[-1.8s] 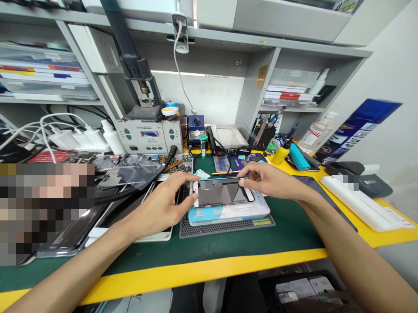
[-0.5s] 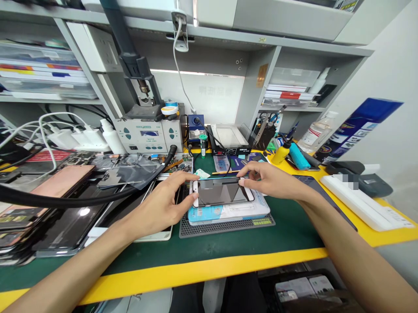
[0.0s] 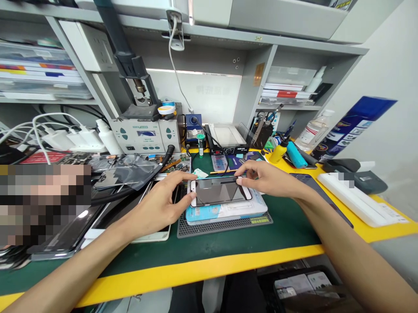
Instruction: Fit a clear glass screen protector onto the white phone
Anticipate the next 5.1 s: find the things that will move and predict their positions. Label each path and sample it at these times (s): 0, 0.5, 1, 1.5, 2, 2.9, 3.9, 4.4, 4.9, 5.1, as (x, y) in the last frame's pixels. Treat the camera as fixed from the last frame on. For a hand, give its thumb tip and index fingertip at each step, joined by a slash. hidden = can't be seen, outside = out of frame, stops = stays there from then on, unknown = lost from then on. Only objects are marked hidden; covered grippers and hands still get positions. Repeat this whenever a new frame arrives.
left hand: (197, 193)/(197, 179) (197, 193)/(197, 179) (199, 191)/(199, 178) (203, 189)/(200, 178) (204, 185)/(198, 178) (205, 183)/(196, 184) (199, 175)/(196, 183) (190, 193)/(199, 182) (204, 216)/(203, 184) (207, 213)/(204, 183)

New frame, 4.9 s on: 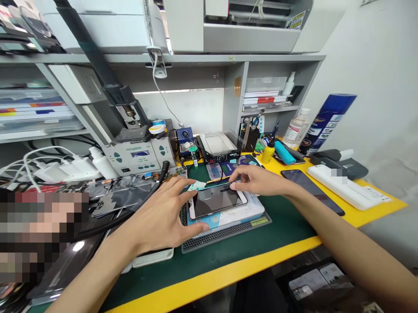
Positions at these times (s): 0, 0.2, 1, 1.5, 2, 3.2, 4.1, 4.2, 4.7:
left hand: (205, 227)/(201, 195) (208, 223)/(202, 194) (209, 216)/(203, 193) stops
right hand: (232, 187)/(232, 185) (231, 187)/(231, 185) (231, 187)/(231, 185) (234, 192)/(230, 184) (237, 199)/(230, 184) (236, 204)/(228, 185) (226, 204)/(221, 179) (225, 204)/(220, 179) (217, 208)/(214, 180)

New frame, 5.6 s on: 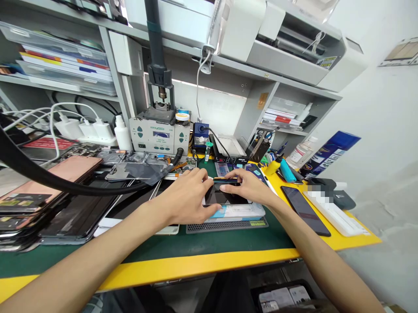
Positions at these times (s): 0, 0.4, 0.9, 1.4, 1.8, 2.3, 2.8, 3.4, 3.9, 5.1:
left hand: (219, 206)/(212, 187) (220, 206)/(213, 186) (220, 206)/(213, 186) (220, 206)/(212, 187) (220, 205)/(212, 187) (220, 206)/(213, 187) (220, 205)/(214, 186) (222, 206)/(217, 184) (218, 198)/(217, 185) (239, 200)/(233, 187)
right hand: (221, 187)/(225, 179) (222, 185)/(225, 179) (223, 184)/(226, 180) (228, 182)/(228, 180) (233, 181)/(231, 179) (239, 182)/(233, 178) (243, 182)/(235, 178) (245, 183)/(235, 178) (245, 185)/(234, 179) (250, 173)/(246, 167)

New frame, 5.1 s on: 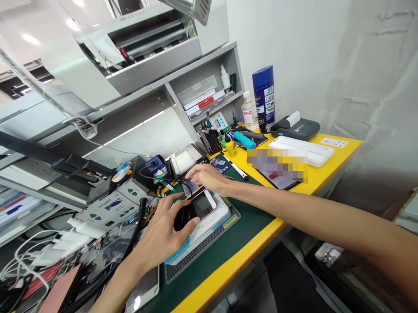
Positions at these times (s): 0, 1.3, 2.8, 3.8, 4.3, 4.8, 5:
left hand: (196, 218)/(192, 204) (211, 208)/(206, 194) (210, 210)/(207, 194) (206, 219)/(198, 196) (184, 240)/(180, 211) (169, 252)/(170, 220) (166, 254)/(168, 223)
right hand: (194, 183)/(187, 181) (190, 178)/(188, 181) (183, 180)/(180, 179) (184, 188)/(189, 193) (184, 192)/(190, 200) (181, 195)/(190, 201) (175, 213)/(183, 211)

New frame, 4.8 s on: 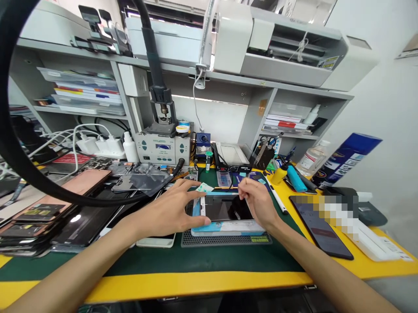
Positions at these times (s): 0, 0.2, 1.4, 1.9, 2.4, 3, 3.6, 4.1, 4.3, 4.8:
left hand: (208, 223)/(208, 195) (206, 222)/(205, 196) (202, 229)/(202, 199) (202, 227)/(202, 200) (203, 223)/(201, 198) (209, 222)/(206, 197) stops
right hand: (239, 185)/(245, 196) (227, 195)/(232, 198) (199, 213)/(205, 197) (197, 197)/(207, 199) (204, 205)/(206, 198) (203, 201)/(207, 199) (211, 197)/(216, 198) (232, 198)/(235, 196) (240, 199)/(244, 197) (246, 201)/(256, 198)

